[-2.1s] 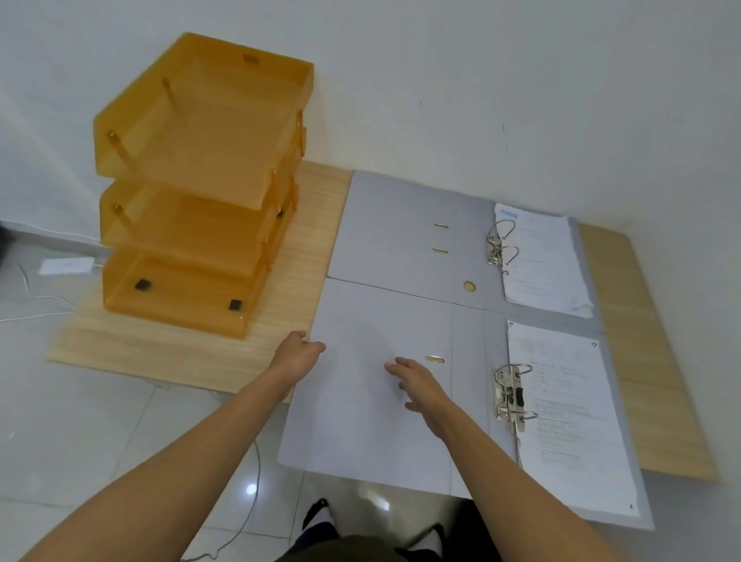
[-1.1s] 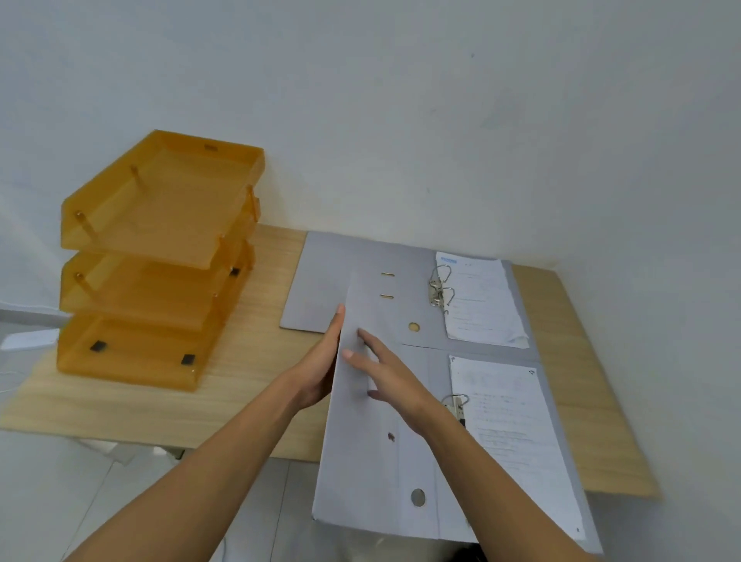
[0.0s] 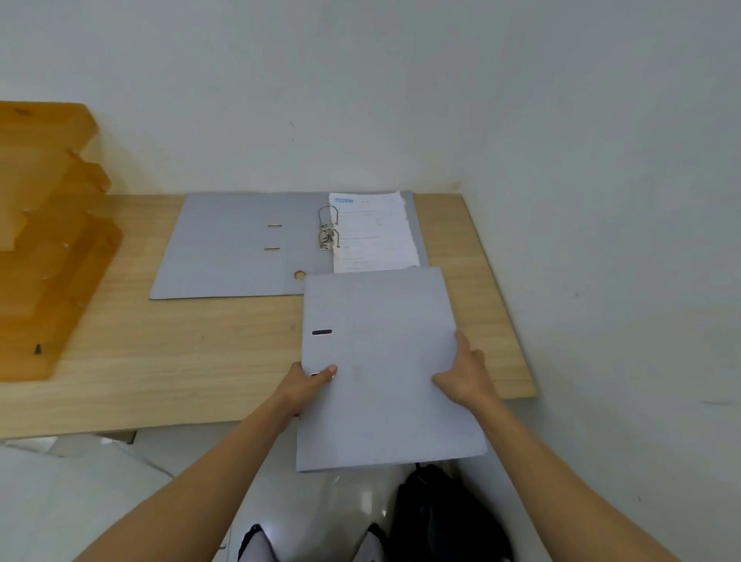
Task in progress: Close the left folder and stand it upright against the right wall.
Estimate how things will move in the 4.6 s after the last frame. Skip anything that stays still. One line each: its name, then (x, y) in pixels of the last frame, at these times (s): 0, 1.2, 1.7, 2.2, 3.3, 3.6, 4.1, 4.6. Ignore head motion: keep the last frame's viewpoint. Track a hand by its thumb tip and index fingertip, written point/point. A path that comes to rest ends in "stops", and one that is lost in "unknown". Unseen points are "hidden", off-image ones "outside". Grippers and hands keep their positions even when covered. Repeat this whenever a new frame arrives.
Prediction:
grey lever arch folder: (384, 369) (388, 374) (398, 348) (420, 247) (481, 218) (490, 201) (501, 191) (498, 189)
left hand: (337, 367)/(330, 367) (359, 332)/(370, 344) (399, 301)/(418, 318) (427, 279)/(438, 224) (482, 242)/(473, 196) (500, 220)/(475, 170) (504, 215)/(482, 170) (486, 219)/(483, 190)
right hand: (436, 375)/(459, 331) (400, 350)/(422, 338) (419, 298)/(419, 290) (392, 244)/(433, 164) (491, 240)/(502, 208) (502, 219)/(505, 203) (504, 207)/(532, 198) (511, 212)/(530, 200)

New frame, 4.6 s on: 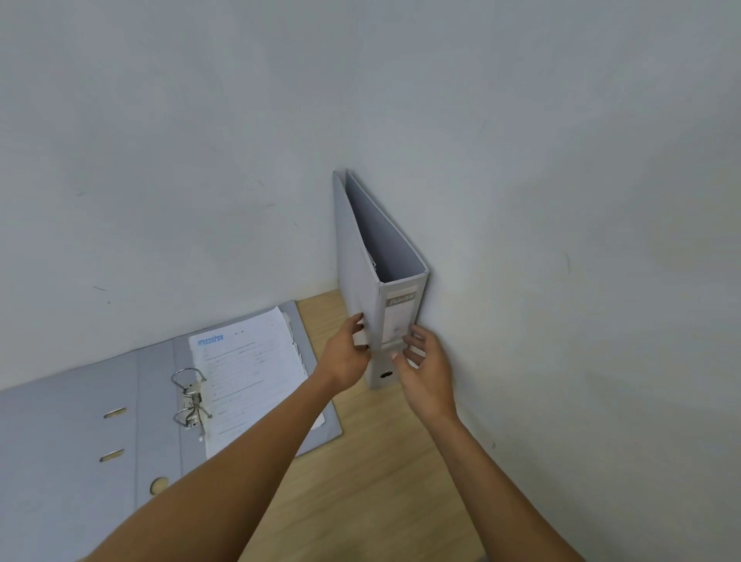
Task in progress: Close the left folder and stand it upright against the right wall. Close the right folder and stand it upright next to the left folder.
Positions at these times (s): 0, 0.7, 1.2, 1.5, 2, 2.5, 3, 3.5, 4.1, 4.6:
grey lever arch folder: (153, 431) (153, 431) (153, 431) (153, 431) (169, 421) (147, 427) (111, 449) (183, 397) (250, 411) (244, 415)
left hand: (370, 353)/(359, 313) (279, 412)/(277, 380) (39, 550)/(56, 517) outside outside outside outside (122, 457)/(113, 424) (168, 494)/(140, 473) (184, 506)/(146, 485)
right hand: (393, 353)/(410, 326) (292, 403)/(290, 385) (129, 496)/(124, 485) (57, 536)/(74, 512) (17, 558)/(66, 524) outside outside (109, 434)/(144, 385) (286, 455)/(299, 419) (254, 476)/(271, 418)

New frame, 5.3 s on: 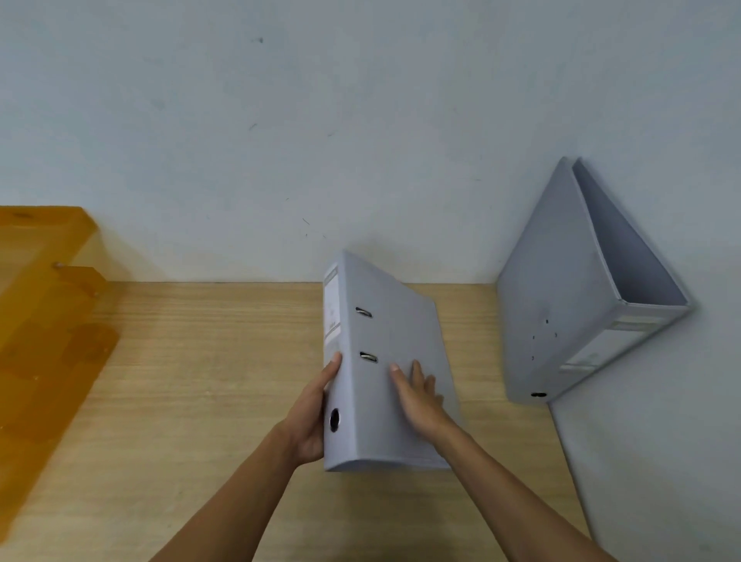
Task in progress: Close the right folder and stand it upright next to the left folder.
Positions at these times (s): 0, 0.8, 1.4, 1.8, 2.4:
grey lever arch folder: (382, 365) (431, 326) (511, 344) (534, 309) (525, 291)
left hand: (346, 357)/(376, 376) (440, 419)/(430, 337) (509, 440)/(473, 345) (529, 404)/(492, 312) (522, 379)/(494, 298)
right hand: (394, 363)/(417, 361) (434, 344)/(444, 305) (496, 429)/(499, 390) (528, 389)/(555, 382) (537, 361)/(554, 366)

